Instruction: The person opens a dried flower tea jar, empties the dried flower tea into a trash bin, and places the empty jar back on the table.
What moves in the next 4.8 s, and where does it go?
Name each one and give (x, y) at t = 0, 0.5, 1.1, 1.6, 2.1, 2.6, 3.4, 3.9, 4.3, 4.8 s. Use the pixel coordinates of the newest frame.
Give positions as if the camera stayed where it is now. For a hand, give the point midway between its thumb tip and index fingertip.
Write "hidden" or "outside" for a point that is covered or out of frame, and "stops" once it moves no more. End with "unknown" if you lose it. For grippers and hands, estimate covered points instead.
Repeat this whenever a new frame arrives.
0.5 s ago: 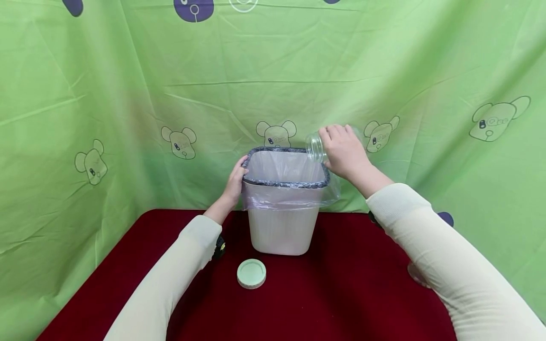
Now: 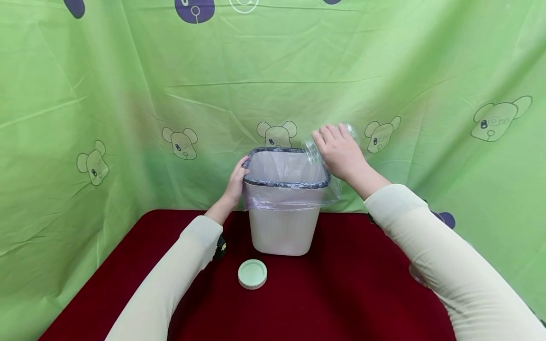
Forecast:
clear glass jar: (330, 144) (328, 143) (326, 142) (325, 143) (324, 142) (324, 143) (321, 141) (319, 141) (318, 140) (313, 137)
right hand: (326, 142) (324, 140) (322, 142) (322, 143) (320, 144) (319, 145) (315, 145) (314, 146) (311, 145) (304, 147)

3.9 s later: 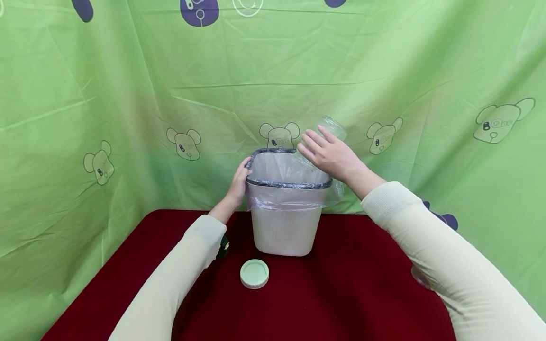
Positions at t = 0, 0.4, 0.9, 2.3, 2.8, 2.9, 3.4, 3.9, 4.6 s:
clear glass jar: (322, 142) (320, 141) (315, 138) (305, 144) (305, 144) (305, 144) (310, 142) (313, 140) (319, 143)
right hand: (316, 147) (313, 146) (306, 148) (304, 161) (304, 162) (303, 162) (305, 155) (311, 144) (319, 143)

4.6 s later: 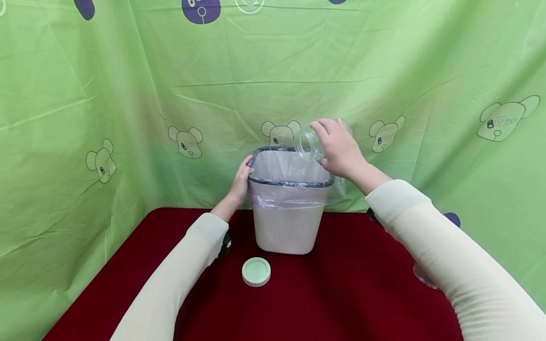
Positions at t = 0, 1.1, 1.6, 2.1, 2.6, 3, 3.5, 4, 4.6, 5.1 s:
clear glass jar: (322, 141) (343, 147) (349, 157) (354, 171) (356, 184) (354, 194) (346, 208) (335, 223) (317, 240) (305, 251)
right hand: (322, 141) (346, 143) (352, 150) (356, 162) (360, 174) (361, 185) (355, 200) (343, 216) (323, 232) (311, 244)

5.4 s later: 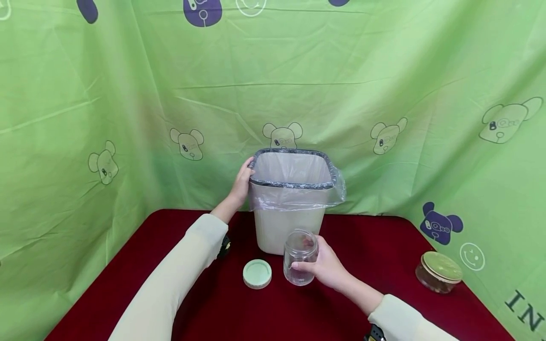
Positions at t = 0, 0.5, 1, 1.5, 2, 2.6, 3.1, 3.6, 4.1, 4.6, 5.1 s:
clear glass jar: (300, 258) (293, 263) stops
right hand: (305, 252) (298, 258) (295, 259) (294, 258) (295, 259) (307, 251) (327, 239) (355, 232) (400, 229) (441, 235) (457, 258)

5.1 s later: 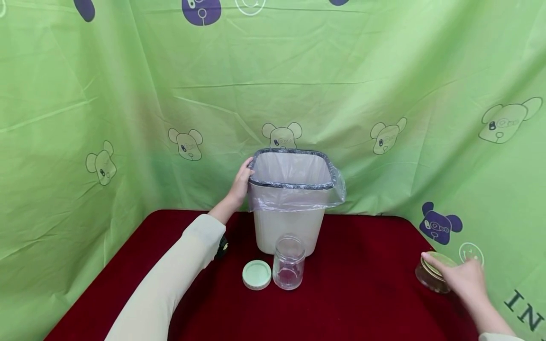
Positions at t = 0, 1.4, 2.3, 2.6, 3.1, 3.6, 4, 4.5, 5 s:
short jar with dark contents: (433, 277) (437, 276) (407, 270) (391, 270) (359, 277) (340, 288) (325, 296) (312, 301) (303, 307)
gold metal jar lid: (441, 262) (444, 266) (414, 260) (397, 260) (365, 267) (345, 277) (329, 286) (315, 291) (306, 295)
left hand: (257, 164) (257, 164) (257, 164) (257, 164) (256, 164) (255, 164) (252, 165) (246, 173) (242, 193)
right hand: (457, 258) (441, 281) (411, 272) (394, 272) (367, 278) (348, 289) (333, 297) (318, 301) (308, 307)

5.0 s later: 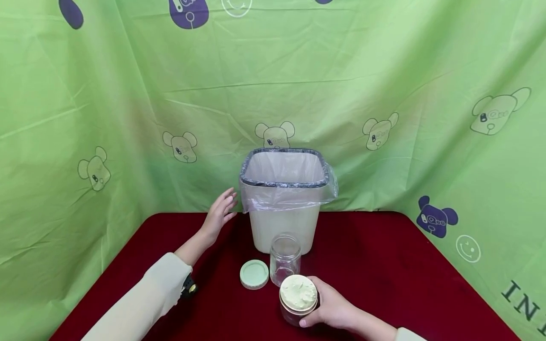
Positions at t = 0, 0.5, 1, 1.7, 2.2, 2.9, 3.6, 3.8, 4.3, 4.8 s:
short jar with dark contents: (298, 305) (290, 306) (285, 308) (284, 308) (285, 308) (285, 309) (286, 308) (287, 308) (285, 308) hidden
gold metal jar lid: (299, 293) (291, 295) (285, 297) stops
left hand: (236, 194) (246, 224) (266, 261) (286, 300) (290, 301) (291, 303) (292, 307) (291, 308) (290, 302) (292, 301)
right hand: (305, 305) (297, 307) (291, 309) stops

